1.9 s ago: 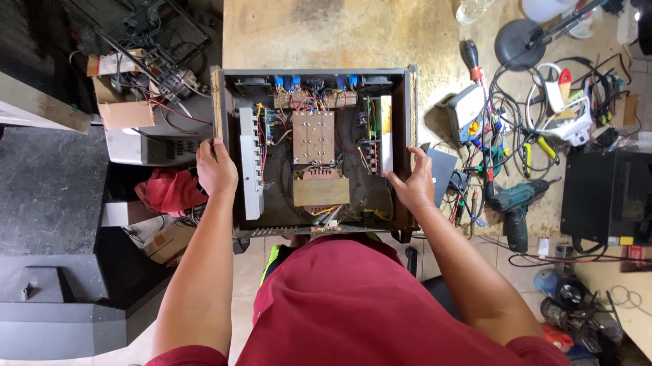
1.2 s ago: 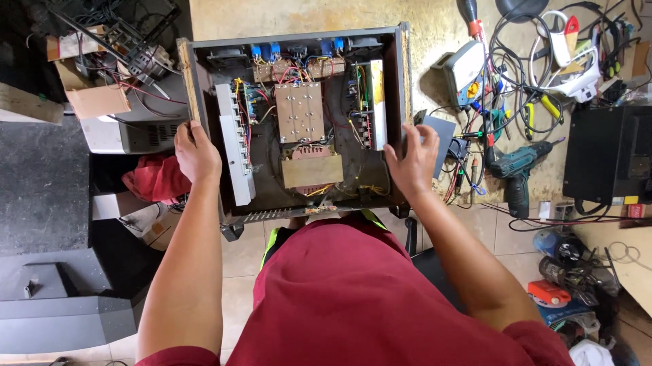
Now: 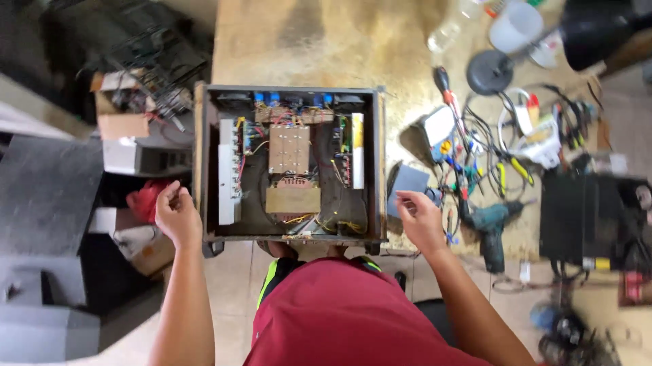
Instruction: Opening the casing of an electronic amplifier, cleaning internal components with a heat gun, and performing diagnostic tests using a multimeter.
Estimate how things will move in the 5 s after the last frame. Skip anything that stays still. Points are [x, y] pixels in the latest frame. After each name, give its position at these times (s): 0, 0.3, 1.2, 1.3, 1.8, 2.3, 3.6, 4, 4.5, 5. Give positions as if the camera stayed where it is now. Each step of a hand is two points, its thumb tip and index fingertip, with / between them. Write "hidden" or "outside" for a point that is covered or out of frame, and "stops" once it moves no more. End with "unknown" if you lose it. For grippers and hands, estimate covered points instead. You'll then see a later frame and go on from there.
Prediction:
left hand: [183, 191]/[178, 184] [174, 277]/[169, 276] outside outside outside outside outside outside outside outside
right hand: [396, 203]/[396, 195] [338, 190]/[335, 180] [288, 348]/[291, 333] [283, 356]/[286, 344] outside outside outside outside outside outside

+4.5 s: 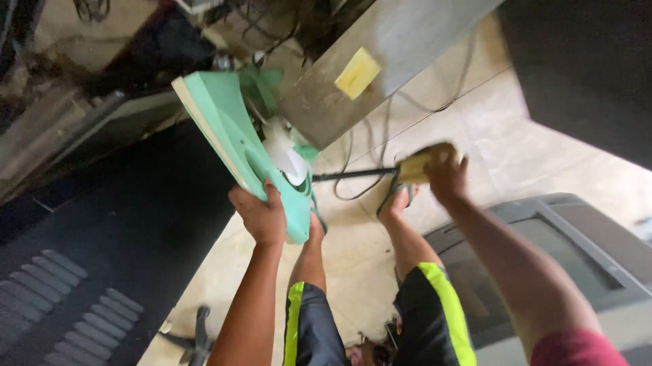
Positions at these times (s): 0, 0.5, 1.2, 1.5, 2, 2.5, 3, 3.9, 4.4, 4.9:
gold heat gun with black nozzle: [423, 166] outside outside outside outside outside outside outside outside outside
mint green plastic box fan: [250, 147] [234, 173] outside hidden hidden hidden hidden hidden hidden hidden
left hand: [268, 184]/[250, 188] [269, 183]/[236, 176] outside outside outside outside outside outside outside outside
right hand: [431, 175]/[428, 167] outside outside outside outside outside outside outside outside outside

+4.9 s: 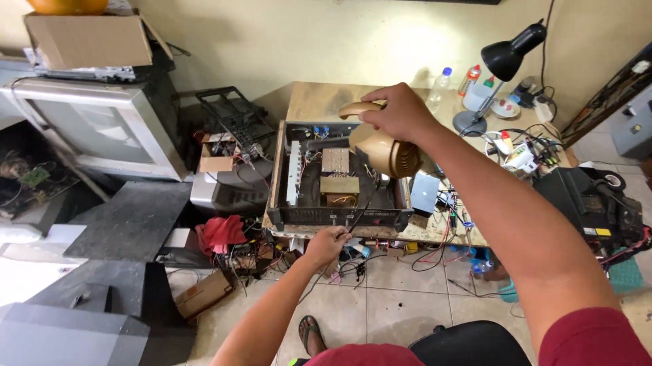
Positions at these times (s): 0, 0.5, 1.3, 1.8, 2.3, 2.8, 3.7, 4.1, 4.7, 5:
gold heat gun with black nozzle: [385, 145] [427, 198] [525, 257] [461, 230] [398, 268] [409, 259] [482, 268] [459, 241] [447, 243] [418, 236]
left hand: [348, 236]/[349, 235] [357, 276]/[357, 275] [404, 301]/[400, 300] [366, 317]/[364, 317] [361, 330]/[359, 329] [351, 334]/[353, 332] [369, 334]/[368, 330] [364, 335]/[365, 332] [364, 334]/[364, 331] [360, 328]/[361, 325]
right hand: [367, 120]/[364, 103] [405, 175]/[393, 154] [514, 232]/[491, 198] [433, 199]/[428, 173] [382, 238]/[375, 206] [391, 225]/[389, 196] [448, 230]/[451, 201] [447, 204]/[451, 178] [432, 210]/[438, 183] [407, 203]/[412, 181]

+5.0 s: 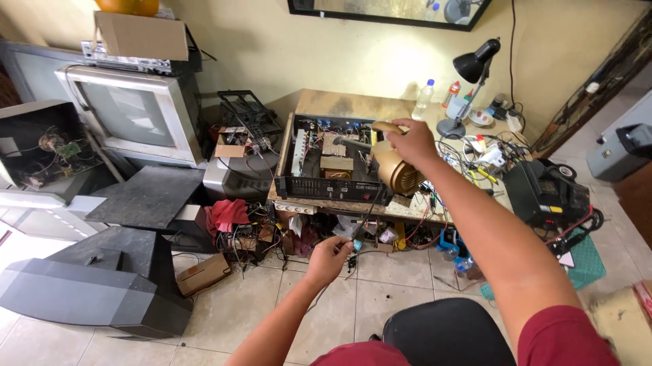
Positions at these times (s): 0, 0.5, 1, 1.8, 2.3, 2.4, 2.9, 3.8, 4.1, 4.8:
gold heat gun with black nozzle: [395, 166] [388, 169] [445, 172] [435, 170] [402, 172] [397, 168] [375, 164] [392, 261] [406, 310] [340, 350]
left hand: [349, 244]/[349, 245] [338, 250]/[341, 250] [361, 255]/[362, 256] [369, 255]/[370, 247] [356, 249]/[360, 236] [355, 252]/[358, 239] [337, 252]/[340, 238] [330, 325]/[342, 316] [317, 365]/[327, 357] outside
right hand: [387, 136]/[392, 125] [379, 142]/[379, 130] [430, 146]/[433, 131] [429, 138]/[439, 126] [393, 138]/[403, 130] [387, 136]/[397, 128] [367, 134]/[372, 123] [398, 248]/[397, 228] [393, 291]/[397, 282] [330, 343]/[332, 333]

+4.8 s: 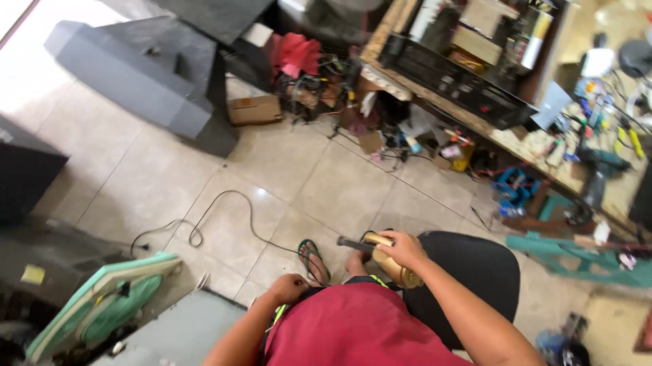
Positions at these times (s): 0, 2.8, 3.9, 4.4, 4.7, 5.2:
gold heat gun with black nozzle: [395, 263] [209, 225] [175, 234] [175, 234] hidden hidden
left hand: [304, 285]/[305, 285] [249, 272]/[251, 284] [193, 272]/[199, 276] unknown
right hand: [377, 244]/[379, 234] [182, 233]/[188, 228] [251, 206]/[256, 206] [275, 184]/[281, 185] [368, 231]/[370, 238] [442, 213]/[439, 217]

